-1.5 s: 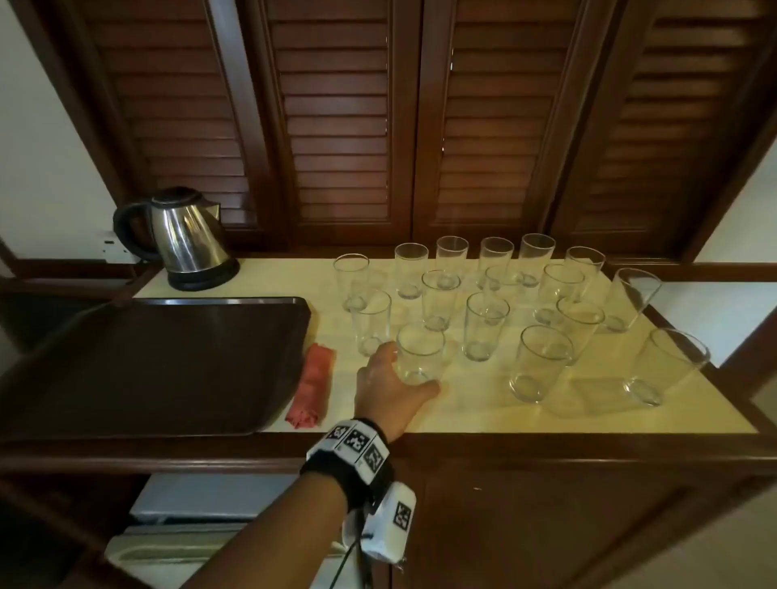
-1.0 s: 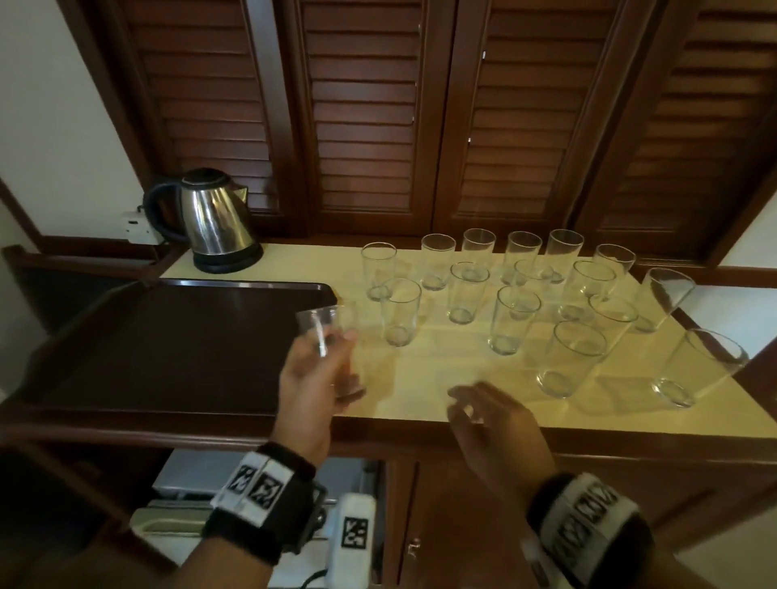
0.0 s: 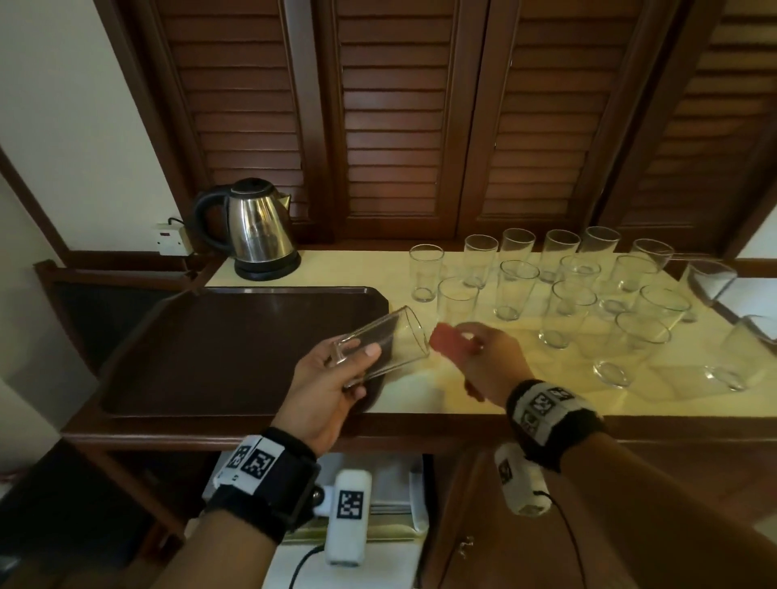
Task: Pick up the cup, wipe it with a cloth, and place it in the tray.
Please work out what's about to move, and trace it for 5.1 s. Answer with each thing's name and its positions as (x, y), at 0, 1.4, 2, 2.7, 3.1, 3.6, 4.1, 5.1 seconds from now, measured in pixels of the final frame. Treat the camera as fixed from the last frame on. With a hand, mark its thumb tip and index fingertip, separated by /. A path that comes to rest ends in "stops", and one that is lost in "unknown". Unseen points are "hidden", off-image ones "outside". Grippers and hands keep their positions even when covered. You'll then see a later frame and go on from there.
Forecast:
clear drinking glass: (380, 346) (517, 281) (514, 284) (499, 255) (473, 252) (461, 252) (477, 255) (482, 255)
red cloth: (452, 345) (555, 276) (546, 268) (536, 228) (502, 235) (492, 236) (505, 229) (510, 222)
left hand: (373, 354)/(366, 340) (531, 242)/(521, 257) (514, 243)/(523, 256) (519, 224)/(504, 237) (479, 216)/(489, 231) (473, 210)/(480, 227) (492, 225)/(482, 234) (482, 220)/(488, 235)
right hand: (451, 345)/(447, 331) (561, 289)/(564, 245) (554, 276)/(545, 241) (541, 233)/(540, 198) (512, 249)/(512, 214) (501, 249)/(500, 213) (512, 238)/(509, 206) (521, 228)/(518, 196)

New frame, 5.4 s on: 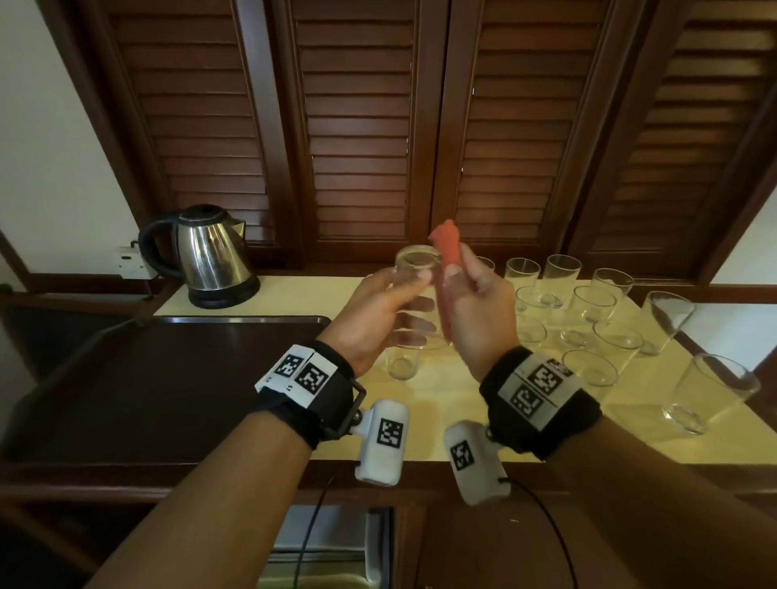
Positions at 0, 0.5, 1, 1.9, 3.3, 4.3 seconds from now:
clear drinking glass: (418, 296) (414, 299) (399, 288) (418, 305) (420, 303) (396, 298)
red cloth: (447, 261) (442, 266) (421, 264) (448, 261) (446, 259) (424, 276)
left hand: (422, 264)/(425, 274) (414, 259)/(428, 270) (389, 246)/(419, 261) (421, 266)/(431, 274) (420, 269)/(426, 275) (395, 260)/(415, 275)
right hand: (452, 264)/(448, 232) (451, 277)/(453, 242) (431, 282)/(435, 239) (452, 270)/(456, 231) (446, 264)/(449, 230) (432, 288)/(431, 250)

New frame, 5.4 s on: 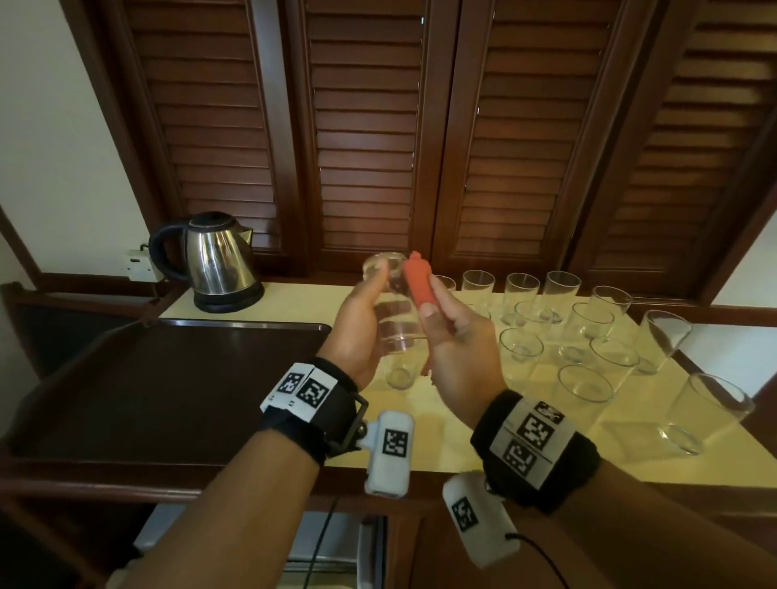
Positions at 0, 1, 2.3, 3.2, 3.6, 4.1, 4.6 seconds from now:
clear drinking glass: (395, 304) (387, 295) (414, 315) (386, 301) (394, 318) (390, 304) (391, 300)
red cloth: (420, 287) (412, 271) (443, 274) (410, 269) (416, 272) (414, 277) (421, 289)
left hand: (393, 264)/(415, 278) (387, 262)/(402, 273) (409, 281)/(423, 289) (397, 263)/(402, 271) (390, 276)/(411, 289) (387, 265)/(413, 277) (398, 265)/(413, 276)
right hand: (428, 302)/(433, 263) (417, 288)/(419, 249) (443, 278)/(443, 247) (418, 289)/(419, 252) (423, 288)/(425, 252) (424, 296)/(425, 259) (430, 302)/(428, 265)

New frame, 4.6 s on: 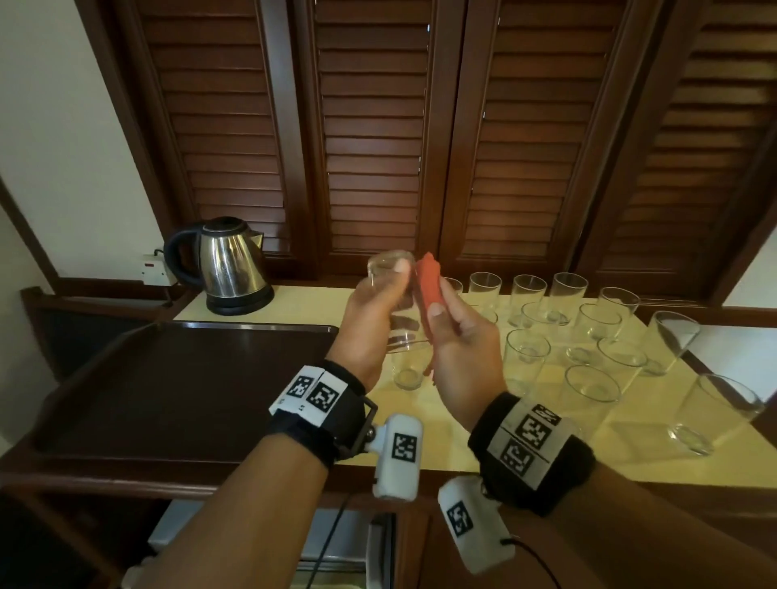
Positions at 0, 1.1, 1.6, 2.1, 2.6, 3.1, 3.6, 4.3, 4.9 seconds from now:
clear drinking glass: (399, 301) (396, 316) (405, 314) (406, 316) (398, 320) (393, 309) (392, 323) (400, 328) (395, 337)
red cloth: (429, 290) (422, 297) (433, 287) (420, 284) (415, 290) (410, 289) (406, 306) (406, 304) (401, 316)
left hand: (406, 267)/(421, 277) (403, 274)/(422, 281) (417, 284)/(427, 292) (434, 331)/(413, 290) (419, 334)/(405, 291) (414, 324)/(400, 284) (416, 336)/(402, 298) (424, 340)/(410, 297) (417, 348)/(401, 311)
right hand: (438, 303)/(436, 266) (434, 314)/(431, 279) (443, 299)/(440, 268) (444, 290)/(423, 272) (435, 295)/(412, 281) (437, 292)/(411, 279) (434, 307)/(408, 293) (439, 312)/(409, 298) (434, 327)/(402, 312)

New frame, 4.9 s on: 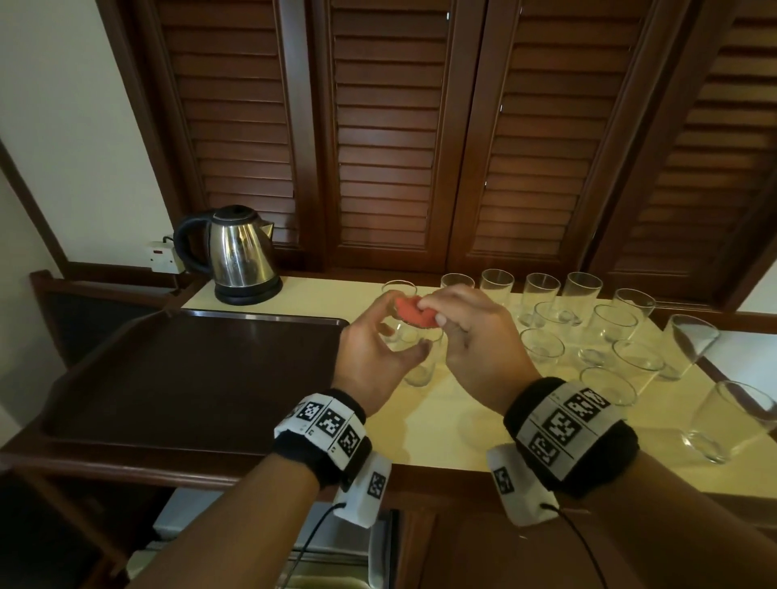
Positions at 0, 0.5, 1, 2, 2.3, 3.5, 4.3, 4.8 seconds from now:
clear drinking glass: (408, 333) (412, 331) (414, 328) (402, 332) (407, 337) (407, 331) (413, 336) (358, 333)
red cloth: (416, 312) (414, 307) (420, 303) (420, 320) (423, 319) (409, 309) (414, 313) (411, 346)
left hand: (430, 344)/(415, 306) (439, 347)/(426, 305) (436, 347)/(423, 305) (424, 353)/(410, 312) (428, 359)/(414, 314) (433, 349)/(417, 310) (444, 348)/(423, 311) (350, 303)/(347, 313)
right hand: (449, 324)/(417, 308) (449, 325)/(418, 305) (453, 320)/(423, 299) (451, 326)/(417, 313) (454, 328)/(421, 313) (444, 321)/(410, 302) (444, 318)/(414, 304) (415, 349)/(420, 334)

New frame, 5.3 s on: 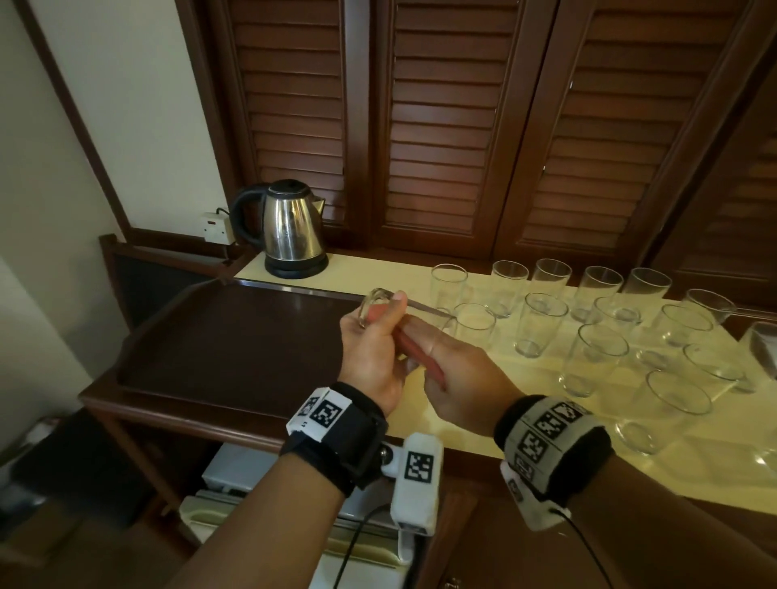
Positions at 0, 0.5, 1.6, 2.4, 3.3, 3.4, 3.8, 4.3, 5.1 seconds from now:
clear drinking glass: (407, 322) (358, 319) (406, 308) (438, 307) (449, 292) (448, 292) (436, 290) (437, 288) (435, 283)
red cloth: (410, 345) (357, 344) (409, 334) (447, 320) (448, 299) (454, 310) (438, 306) (431, 297) (433, 299)
left hand: (401, 299)/(385, 303) (352, 294)/(343, 292) (404, 283)/(386, 279) (433, 280)/(411, 279) (444, 264)/(425, 266) (446, 266)/(424, 266) (440, 263)/(416, 259) (427, 258)/(417, 261) (430, 254)/(416, 251)
right hand: (423, 372)/(390, 311) (352, 376)/(333, 308) (410, 350)/(378, 301) (445, 353)/(421, 296) (464, 339)/(422, 285) (449, 341)/(425, 279) (429, 340)/(408, 285) (451, 328)/(412, 274) (435, 319)/(406, 274)

